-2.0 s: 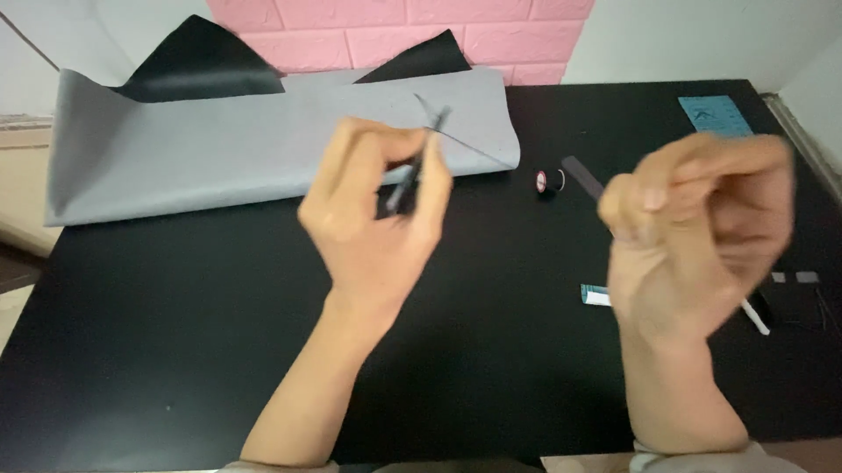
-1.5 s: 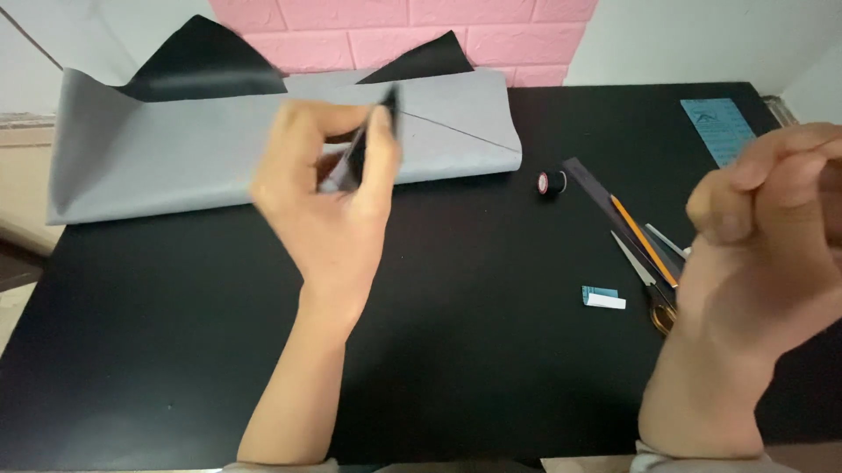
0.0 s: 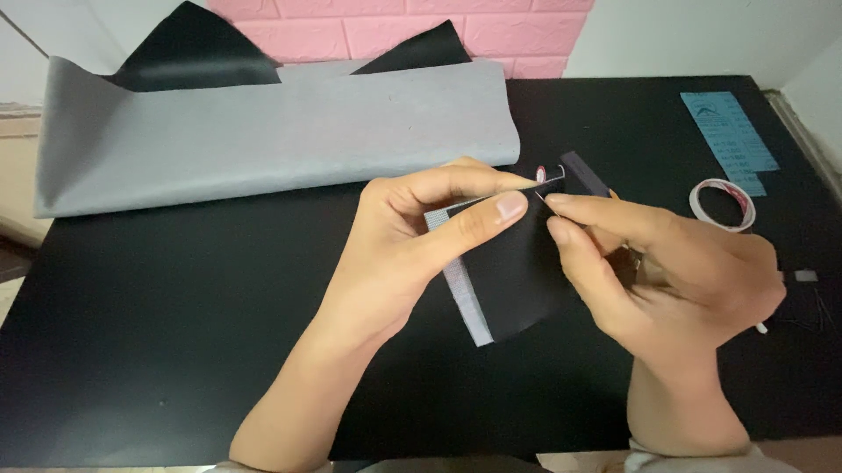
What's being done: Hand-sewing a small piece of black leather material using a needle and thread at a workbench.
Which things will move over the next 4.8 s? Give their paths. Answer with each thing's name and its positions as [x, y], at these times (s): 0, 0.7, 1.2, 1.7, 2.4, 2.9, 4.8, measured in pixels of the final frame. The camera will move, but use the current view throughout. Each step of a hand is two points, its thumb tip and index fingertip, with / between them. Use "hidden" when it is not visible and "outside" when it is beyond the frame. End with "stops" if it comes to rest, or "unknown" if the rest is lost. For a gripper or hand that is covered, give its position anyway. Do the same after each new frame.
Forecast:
small black leather piece: [507, 269] [511, 255] [508, 252] [476, 238] [485, 231] [527, 210] [507, 254]
sewing needle with black thread: [545, 202] [546, 198] [549, 207] [540, 194] [549, 187] [550, 220] hidden
left hand: [515, 207]/[531, 193] [525, 212]/[537, 194] [524, 215]/[536, 195] [515, 177]/[526, 178] [535, 190]/[530, 192] [528, 198]/[533, 205] [531, 224]/[537, 199]
right hand: [567, 194]/[565, 195] [579, 198]/[566, 194] [576, 200]/[571, 197] [551, 206]/[552, 165] [586, 192]/[575, 150] [525, 255]/[558, 208] unknown

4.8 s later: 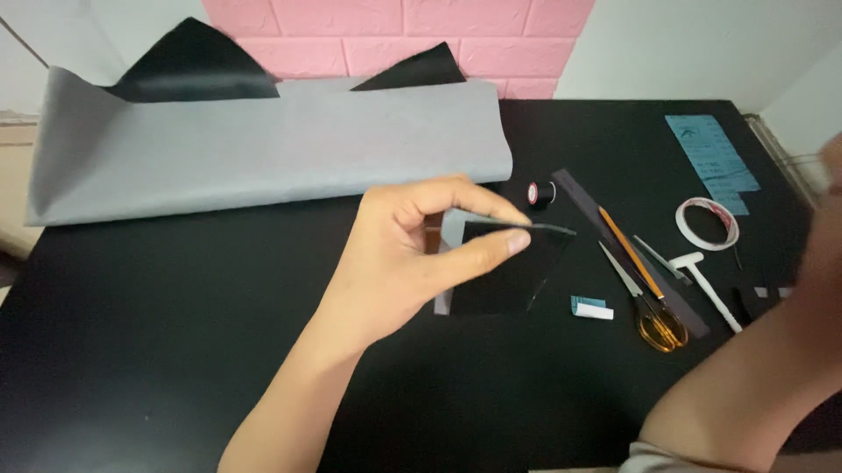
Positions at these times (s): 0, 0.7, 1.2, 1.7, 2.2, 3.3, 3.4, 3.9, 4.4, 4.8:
small black leather piece: [497, 271] [531, 266] [532, 276] [530, 272] [531, 278] [538, 314] [543, 310] [531, 345] [534, 345] [523, 302]
sewing needle with black thread: hidden [560, 271] [553, 279] [551, 273] [552, 277] hidden hidden hidden hidden [526, 224]
left hand: [521, 242]/[526, 218] [535, 264]/[540, 263] [529, 264]/[539, 275] [527, 264]/[538, 271] [528, 267]/[540, 274] [535, 254]/[536, 241] [537, 256]/[537, 244] [540, 275]/[537, 276] [539, 272]/[542, 269] [516, 242]/[517, 239]

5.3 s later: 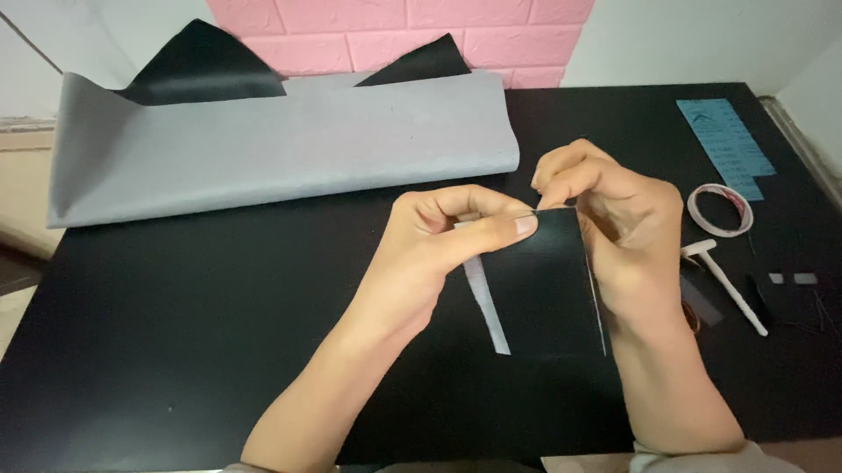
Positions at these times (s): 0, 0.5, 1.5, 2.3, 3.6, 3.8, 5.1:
small black leather piece: [537, 281] [492, 222] [484, 197] [482, 219] [486, 233] [485, 236] [474, 186]
sewing needle with black thread: [530, 197] [536, 180] hidden hidden [537, 219] hidden hidden
left hand: [527, 223]/[526, 219] [525, 194]/[530, 189] [511, 181]/[508, 192] [487, 181]/[494, 170] [521, 228]/[527, 206] [528, 216]/[532, 204] [514, 215]/[528, 195]
right hand: [538, 207]/[538, 221] [539, 200]/[528, 229] [689, 203]/[658, 200] [611, 211]/[591, 203] [565, 218]/[560, 211] [565, 219]/[564, 213] [589, 211]/[578, 160]

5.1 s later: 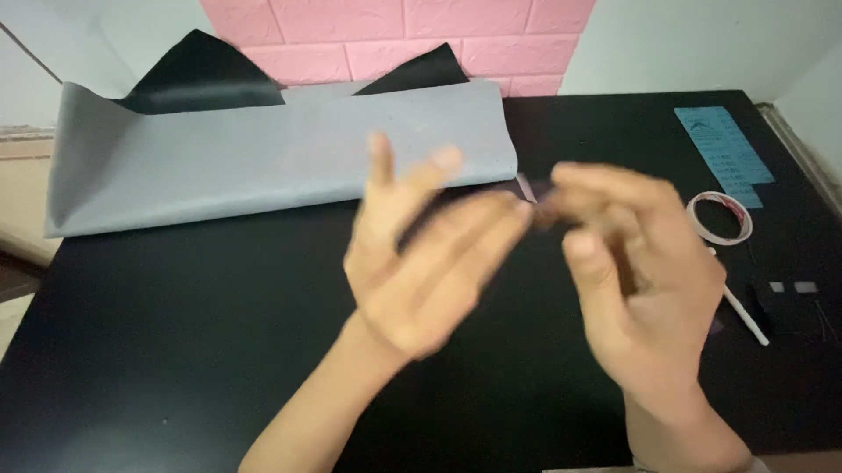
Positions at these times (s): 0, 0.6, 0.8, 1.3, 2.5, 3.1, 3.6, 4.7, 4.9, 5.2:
small black leather piece: [467, 204] [488, 223] [500, 233] [505, 238] [478, 261] [488, 246] [526, 310] [537, 304] [532, 288] [509, 267]
sewing needle with black thread: hidden [543, 230] [561, 221] [535, 210] hidden hidden [566, 302] [561, 306] [556, 294] [544, 279]
left hand: [507, 234]/[521, 212] [534, 229]/[528, 205] [534, 229]/[541, 224] [515, 214]/[512, 204] [495, 221]/[495, 209] [512, 246]/[516, 231] [512, 299]/[529, 303] [534, 291]/[540, 298] [536, 283]/[535, 290] [527, 271]/[530, 275]
right hand: [584, 228]/[572, 176] [551, 194]/[547, 218] [579, 185]/[577, 209] [548, 197]/[547, 182] outside/[819, 156] [751, 162]/[727, 158] [634, 258]/[579, 288] [677, 327]/[605, 266] [647, 345]/[590, 285] [645, 232]/[561, 265]

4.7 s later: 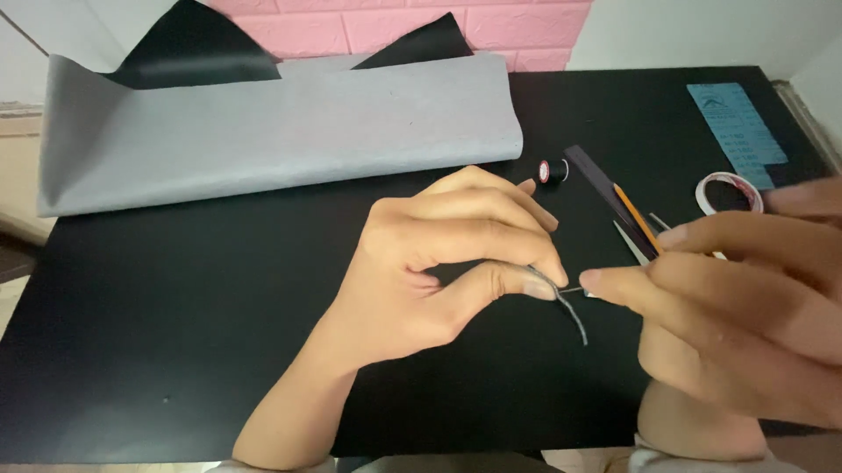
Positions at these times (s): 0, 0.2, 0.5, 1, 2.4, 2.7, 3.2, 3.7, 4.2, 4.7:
small black leather piece: [553, 289] [547, 272] [523, 249] [534, 305] [513, 278] [529, 281] [463, 181] [488, 188] [478, 191] [455, 182]
sewing needle with black thread: [572, 290] [568, 278] [558, 262] hidden hidden hidden [517, 177] [538, 183] [553, 147] hidden
left hand: [550, 275]/[557, 282] [552, 266]/[551, 274] [541, 254]/[545, 258] [542, 242]/[550, 239] [509, 212]/[517, 222] [508, 207]/[517, 219] [500, 164]/[504, 158] [520, 182]/[527, 161] [476, 148]/[481, 138] [475, 151]/[463, 168]
right hand: [695, 313]/[622, 249] [663, 332]/[605, 268] [671, 213]/[576, 247] [562, 210]/[560, 220] [550, 214]/[542, 210] [560, 211]/[562, 215] [608, 133]/[589, 134] [543, 193]/[538, 236] [568, 156]/[568, 171] [733, 144]/[702, 161]

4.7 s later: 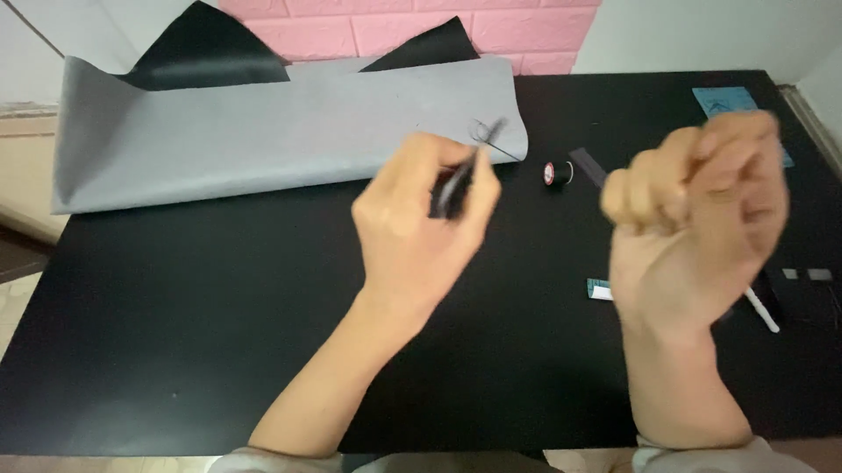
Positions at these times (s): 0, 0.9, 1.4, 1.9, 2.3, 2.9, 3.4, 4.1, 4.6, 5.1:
small black leather piece: [458, 181] [490, 204] [513, 227] [505, 220] [502, 218] [530, 166] [543, 172] [519, 211] [541, 225] [562, 231]
sewing needle with black thread: hidden hidden [561, 201] [555, 201] [548, 203] [562, 195] [558, 202] [530, 235] [555, 210] [579, 213]
left hand: [477, 152]/[466, 168] [489, 166]/[492, 154] [520, 202]/[528, 182] [526, 209]/[533, 184] [535, 208]/[535, 188] [530, 190]/[547, 183] [531, 216]/[550, 204] [503, 191]/[518, 205] [517, 210]/[540, 220] [549, 218]/[558, 235]
right hand: [728, 144]/[698, 162] [675, 165]/[664, 159] [565, 199]/[567, 198] [564, 201]/[570, 200] [561, 200]/[557, 205] [576, 196]/[570, 218] [571, 197]/[568, 222] [517, 262]/[549, 195] [520, 242]/[559, 229] [578, 207]/[571, 233]

